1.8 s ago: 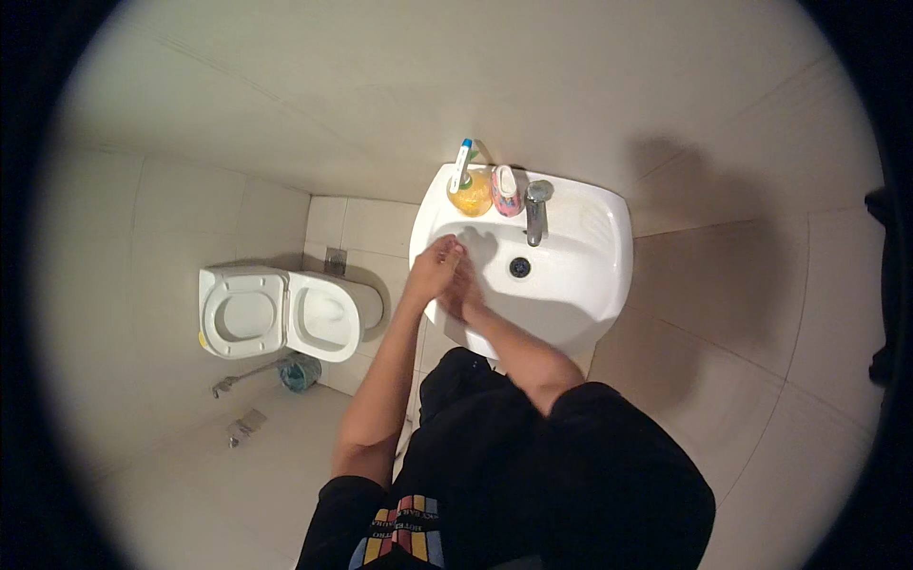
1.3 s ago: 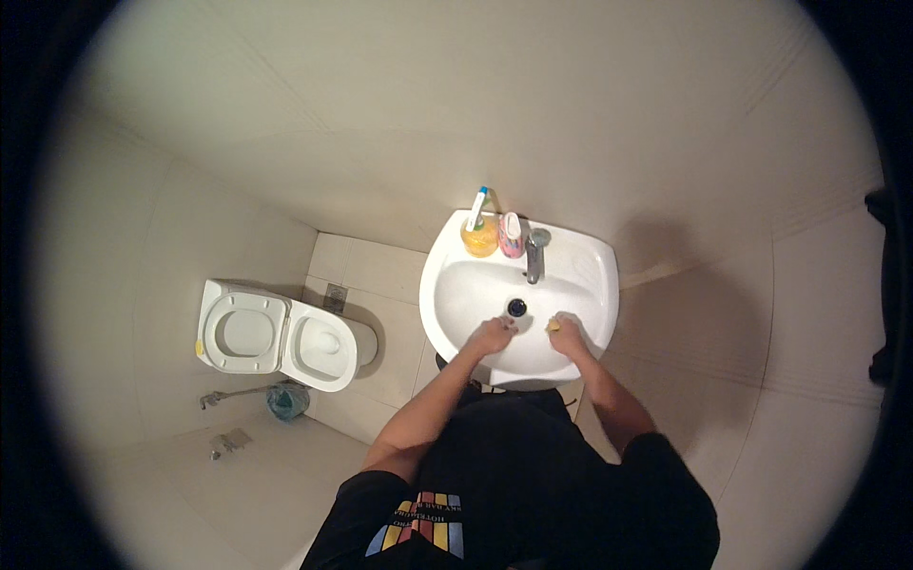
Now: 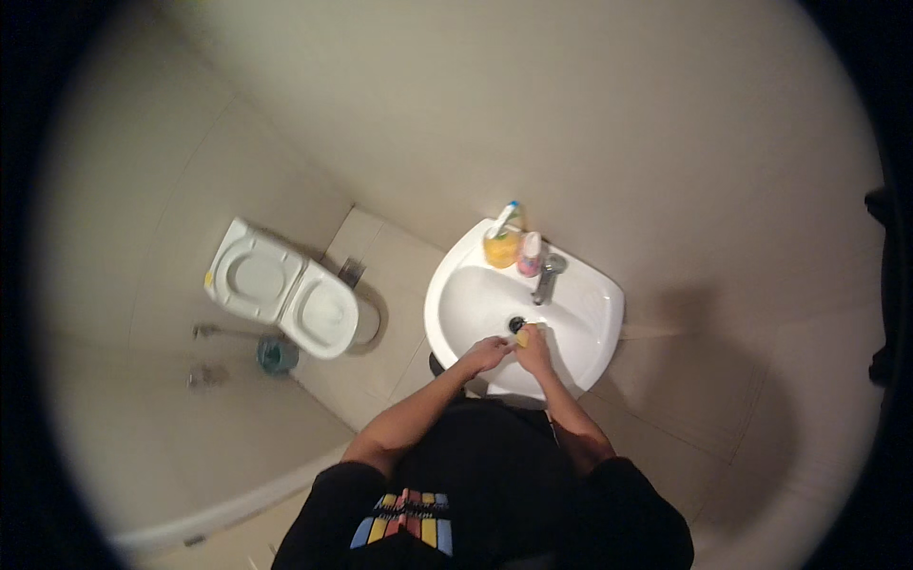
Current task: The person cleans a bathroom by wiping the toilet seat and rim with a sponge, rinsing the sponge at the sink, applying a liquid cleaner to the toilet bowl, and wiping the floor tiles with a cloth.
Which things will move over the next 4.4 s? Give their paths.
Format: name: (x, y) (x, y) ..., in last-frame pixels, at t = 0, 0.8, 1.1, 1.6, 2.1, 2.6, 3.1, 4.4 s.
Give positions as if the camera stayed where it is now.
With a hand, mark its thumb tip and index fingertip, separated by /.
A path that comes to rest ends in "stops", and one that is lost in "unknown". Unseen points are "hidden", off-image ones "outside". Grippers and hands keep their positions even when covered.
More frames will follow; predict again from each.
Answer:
left hand: (510, 347)/(504, 342) (421, 420)/(420, 411) (430, 504)/(444, 515) (439, 544)/(448, 535) outside outside outside outside
right hand: (514, 342)/(524, 329) (568, 279)/(575, 257) (518, 298)/(517, 276) (369, 460)/(361, 457) outside outside outside outside

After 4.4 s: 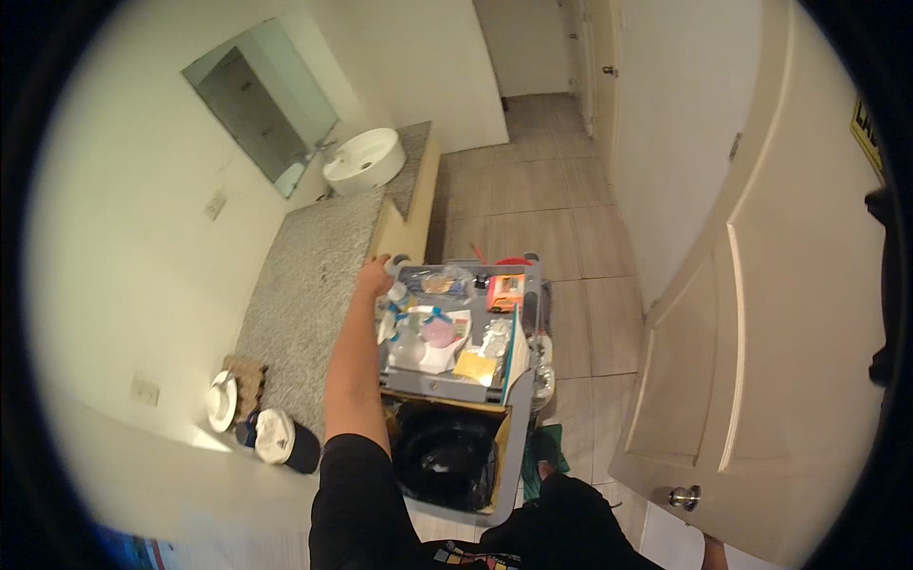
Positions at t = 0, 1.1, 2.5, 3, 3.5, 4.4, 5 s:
white cleaner bottle with blue and yellow label: (394, 288) outside (851, 323) (810, 243) (770, 233) (732, 232) (749, 238)
green bottle cap: hidden outside (864, 291) (810, 187) hidden hidden hidden
cream panelled door: (756, 342) (568, 189) (690, 138) (690, 138) hidden hidden hidden
left hand: (388, 280)/(385, 254) outside (858, 307)/(864, 307) (803, 202)/(798, 200) (736, 283)/(733, 288) (741, 300)/(738, 303) (742, 302)/(739, 305)
right hand: (693, 491)/(700, 480) (591, 470)/(612, 444) (840, 352)/(826, 338) (803, 253)/(810, 247) (768, 241)/(772, 244) (733, 240)/(738, 242) (747, 242)/(753, 247)

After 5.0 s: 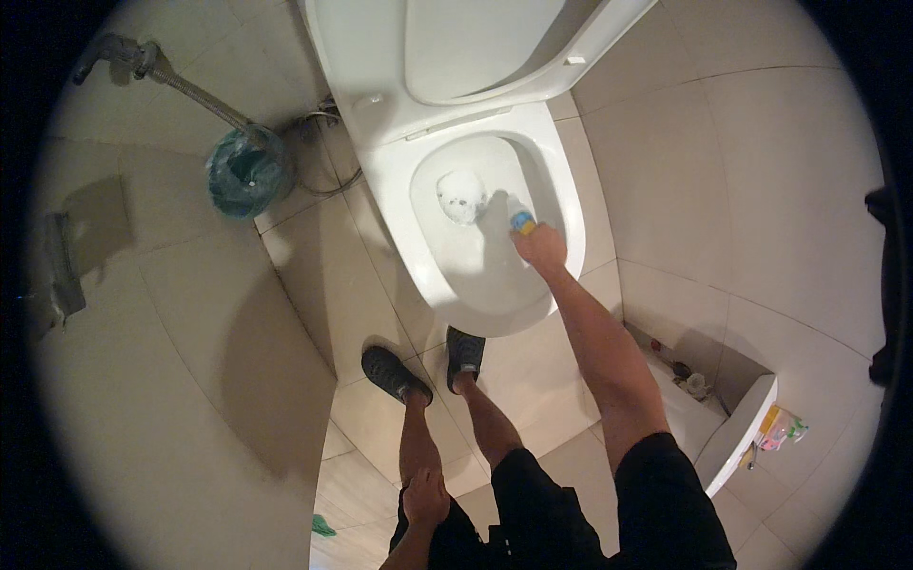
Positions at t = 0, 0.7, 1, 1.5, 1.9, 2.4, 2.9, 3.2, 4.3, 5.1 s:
white cleaner bottle with blue and yellow label: (521, 218) (515, 194) (503, 192) (497, 277) (529, 177) (457, 175) (511, 228) (545, 355) hidden hidden
left hand: (442, 480)/(437, 476) (440, 476)/(435, 475) (438, 475)/(435, 476) (441, 473)/(436, 471) (442, 470)/(439, 470) (434, 468)/(430, 469) (424, 467)/(419, 468) (435, 471)/(425, 454) unknown
right hand: (511, 236)/(531, 237) (504, 189)/(504, 202) (492, 181)/(497, 192) (510, 272)/(500, 261) (524, 200)/(522, 191) (463, 190)/(468, 176) (485, 247)/(506, 228) (490, 355)/(513, 312) unknown

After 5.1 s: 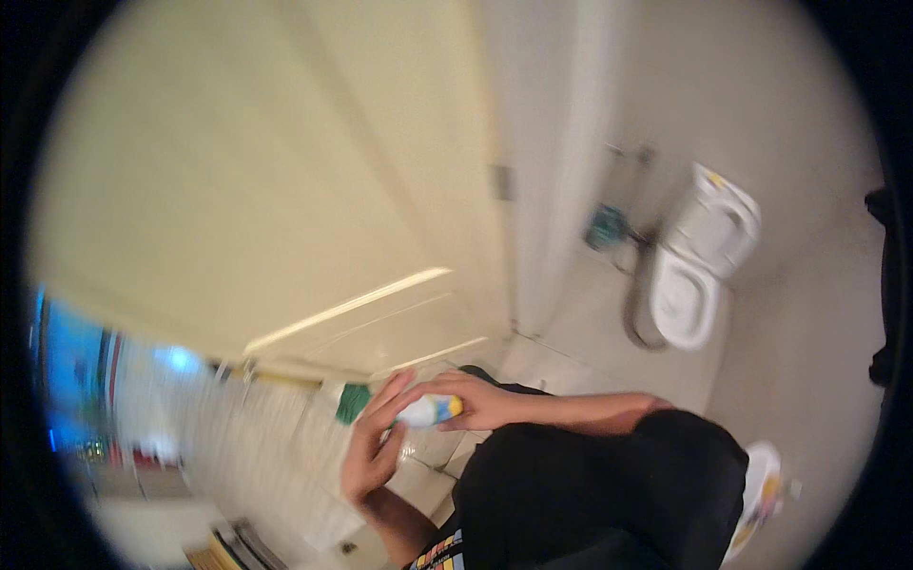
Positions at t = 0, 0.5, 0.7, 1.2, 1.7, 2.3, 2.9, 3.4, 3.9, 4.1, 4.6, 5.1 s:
white cleaner bottle with blue and yellow label: (432, 409) (242, 365) (219, 382) (175, 366) (153, 356) (220, 266) (207, 260) (166, 307) hidden hidden hidden hidden
green bottle cap: (355, 365) (206, 373) (187, 389) (163, 418) (146, 348) (217, 256) (190, 278) (166, 300) hidden hidden hidden hidden
left hand: (406, 422)/(411, 388) (268, 375)/(247, 375) (241, 379)/(223, 371) (191, 406)/(190, 397) (178, 352)/(167, 336) (232, 259)/(231, 249) (228, 269)/(222, 250) (209, 405)/(199, 391) (357, 409)/(370, 395) (380, 412)/(393, 397) (486, 360)/(493, 347) (487, 370)/(491, 365)
right hand: (443, 433)/(413, 394) (310, 391)/(281, 365) (288, 401)/(261, 381) (242, 432)/(238, 437) (216, 369)/(215, 337) (227, 381)/(230, 369) (276, 468)/(286, 466) (321, 494)/(331, 495) (350, 511)/(352, 509) (367, 503)/(370, 500) (443, 498)/(443, 495) (435, 489)/(439, 488)

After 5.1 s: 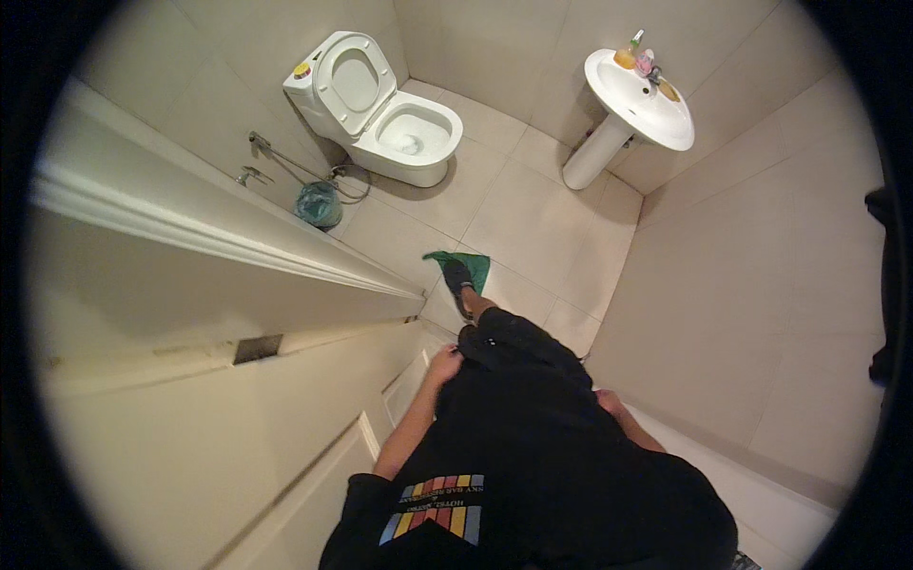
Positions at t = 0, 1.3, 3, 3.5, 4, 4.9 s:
green cloth: (466, 269) (466, 269) (363, 201) (385, 197) (393, 209) (519, 182)
left hand: (464, 355)/(457, 350) (368, 309)/(363, 320) unknown
right hand: (591, 402)/(588, 398) (492, 271)/(480, 268) (353, 199)/(350, 185) (397, 200)/(394, 186) (383, 220)/(381, 204) (517, 202)/(521, 185)

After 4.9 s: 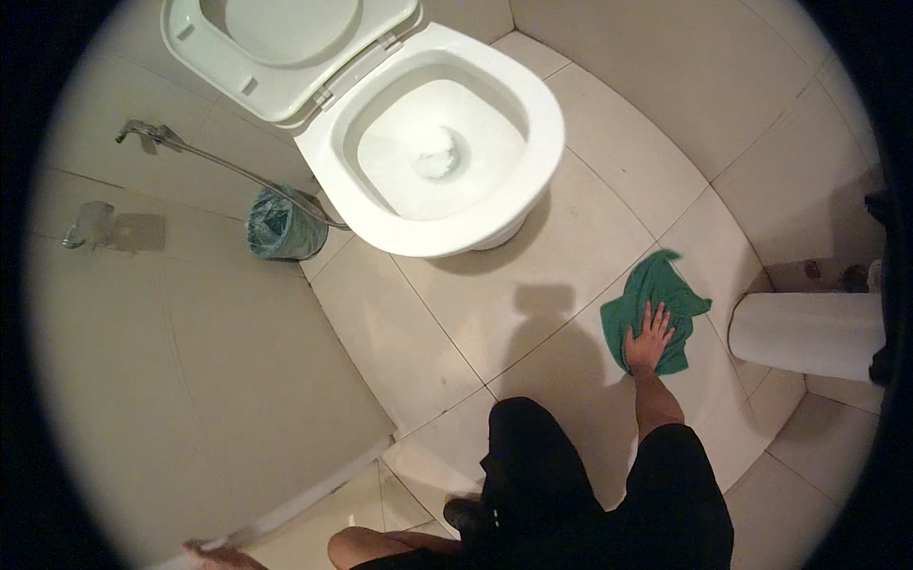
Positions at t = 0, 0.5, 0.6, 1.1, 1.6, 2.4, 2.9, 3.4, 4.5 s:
green cloth: (652, 313) (652, 311) (650, 313) (653, 315) (571, 212) (503, 144) (498, 102) (482, 109) (676, 197)
left hand: (176, 527)/(166, 560) (364, 461)/(280, 441) (378, 411)/(307, 371) (456, 250)/(424, 193) (459, 244)/(401, 194) unknown
right hand: (630, 329)/(651, 302) (625, 333)/(646, 304) (623, 336)/(645, 306) (622, 337)/(640, 308) (539, 214)/(537, 191) (478, 157)/(475, 143) (495, 81)/(498, 66) (452, 106)/(447, 95) (680, 221)/(703, 209)

